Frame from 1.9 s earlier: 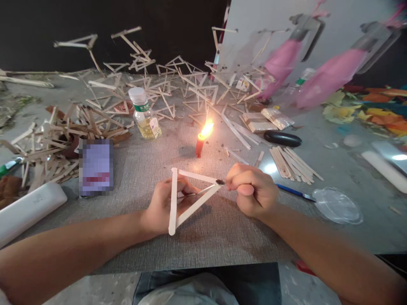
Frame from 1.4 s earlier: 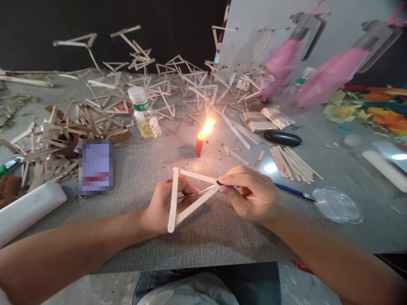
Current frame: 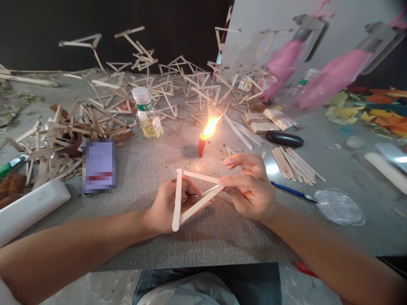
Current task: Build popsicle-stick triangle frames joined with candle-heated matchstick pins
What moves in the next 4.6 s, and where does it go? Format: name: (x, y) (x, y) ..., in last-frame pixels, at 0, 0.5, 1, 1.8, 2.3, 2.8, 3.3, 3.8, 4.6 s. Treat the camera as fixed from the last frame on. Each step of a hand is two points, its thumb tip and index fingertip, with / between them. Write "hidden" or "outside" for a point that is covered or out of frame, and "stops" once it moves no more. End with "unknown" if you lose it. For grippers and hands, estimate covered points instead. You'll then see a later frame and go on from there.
popsicle-stick triangle frame: (193, 195) (193, 197) (193, 197) (191, 192) (189, 188) (189, 182) (189, 181) (190, 181) (196, 190)
left hand: (210, 201)/(199, 204) (214, 209)/(200, 207) (213, 211)/(204, 209) (205, 195)/(199, 195) (206, 190)/(200, 193) (199, 186)/(193, 188) (199, 184)/(192, 185) (200, 185)/(192, 187) (208, 188)/(203, 194)
right hand: (225, 183)/(219, 184) (227, 188)/(218, 187) (226, 192)/(219, 190) (232, 180)/(234, 181) (241, 194)/(235, 199) (216, 179)/(212, 173) (214, 183)/(210, 178) (216, 178)/(214, 177) (203, 220)/(194, 213)

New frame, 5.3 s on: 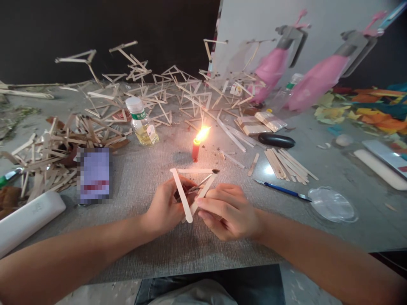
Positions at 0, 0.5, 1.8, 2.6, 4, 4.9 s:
popsicle-stick triangle frame: (193, 190) (193, 191) (193, 192) (195, 205) stops
translucent white glue stick: (234, 160) (234, 160) (234, 160) (231, 136) (238, 130) (234, 158)
left hand: (201, 195)/(198, 190) (199, 199)/(195, 183) (201, 194)/(194, 186) (204, 204)/(191, 197) (177, 227)/(176, 229) outside
right hand: (203, 213)/(196, 206) (203, 213)/(197, 206) (206, 211)/(199, 208) (245, 145)/(245, 148) (287, 131)/(257, 141) (300, 246)/(302, 216)

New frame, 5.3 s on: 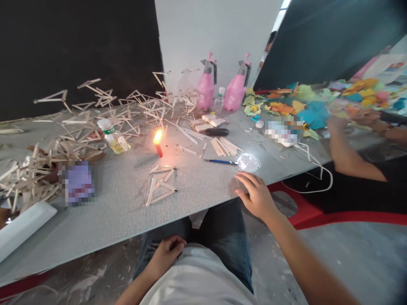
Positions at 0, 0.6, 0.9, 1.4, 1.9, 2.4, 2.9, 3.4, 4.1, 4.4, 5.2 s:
blue craft knife: (221, 162) (221, 162) (221, 162) (221, 162) (221, 162) (221, 162) (221, 162) (222, 162) (245, 170) (241, 194) (250, 191)
left hand: (187, 244)/(187, 247) (206, 232)/(206, 234) (226, 221)/(225, 224) (218, 220)/(217, 221) (236, 206)/(237, 209) (242, 201)/(239, 205) (227, 208)/(226, 210) (217, 216)/(217, 219) (220, 232)/(220, 237) (223, 240)/(224, 245) (211, 244)/(209, 249)
right hand: (236, 189)/(234, 176) (225, 214)/(225, 193) (228, 214)/(227, 196) (239, 202)/(236, 189) (253, 196)/(245, 199) (245, 211)/(241, 211) (251, 173)/(249, 169) (238, 159)/(235, 157) (251, 178)/(246, 177) (251, 203)/(247, 207) (256, 203)/(250, 204)

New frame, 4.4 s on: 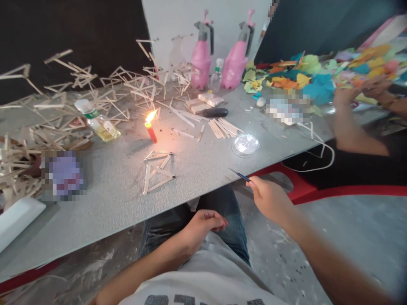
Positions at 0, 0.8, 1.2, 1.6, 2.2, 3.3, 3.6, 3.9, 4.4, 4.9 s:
popsicle-stick triangle frame: (158, 171) (158, 171) (158, 171) (158, 171) (158, 171) (158, 171) (158, 171) (158, 171) (152, 166) (146, 161)
blue craft knife: (241, 176) (251, 172) (246, 186) (242, 183) (241, 182) (216, 151) (220, 156) stops
left hand: (224, 222)/(225, 227) (212, 227)/(211, 231) (211, 231)/(211, 236) (212, 231)/(211, 236) (213, 233)/(212, 237) (84, 145)/(88, 152) (120, 145)/(124, 151) (142, 153)/(144, 160) (139, 154)/(142, 159) (126, 148)/(127, 156)
right hand: (251, 184)/(247, 189) (257, 184)/(251, 186) (258, 195)/(255, 200) (256, 194)/(251, 198) (256, 192)/(251, 194) (218, 153)/(217, 151) (180, 180)/(178, 172) (172, 178)/(173, 178) (173, 167)/(174, 167) (183, 138)/(187, 138)

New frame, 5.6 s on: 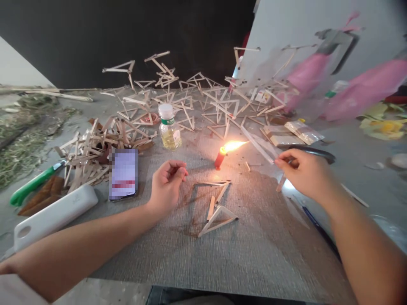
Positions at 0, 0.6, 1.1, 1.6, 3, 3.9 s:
translucent white glue stick: (268, 152) (270, 154) (273, 153) (296, 141) hidden (213, 203)
left hand: (185, 168)/(185, 170) (194, 184)/(198, 183) (195, 184)/(197, 184) (183, 167)/(183, 171) unknown
right hand: (276, 162)/(277, 162) (278, 163)/(280, 162) (279, 163)/(280, 162) (293, 156)/(295, 157) unknown

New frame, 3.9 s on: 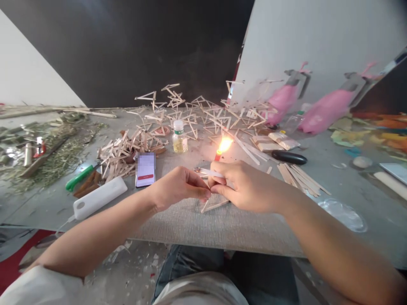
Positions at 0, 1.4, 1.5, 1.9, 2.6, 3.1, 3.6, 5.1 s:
popsicle-stick triangle frame: (213, 202) (213, 202) (213, 202) (214, 187) (214, 179) (218, 173) stops
translucent white glue stick: (211, 173) (289, 187) (284, 185) (239, 192) (239, 177) (242, 141) (237, 147) (232, 154)
blue craft knife: hidden (279, 193) (277, 191) (288, 198) stops
left hand: (213, 195)/(209, 199) (200, 161)/(196, 166) (199, 161)/(196, 166) (203, 167)/(202, 171) (200, 167)/(201, 169) (207, 202)/(208, 202) (211, 201)/(214, 202) (204, 172)/(202, 178)
right hand: (215, 186)/(226, 187) (283, 196)/(288, 199) (276, 191)/(284, 195) (224, 201)/(229, 197) (231, 183)/(236, 188) (249, 150)/(243, 152) (241, 155)/(236, 158) (241, 159)/(234, 162)

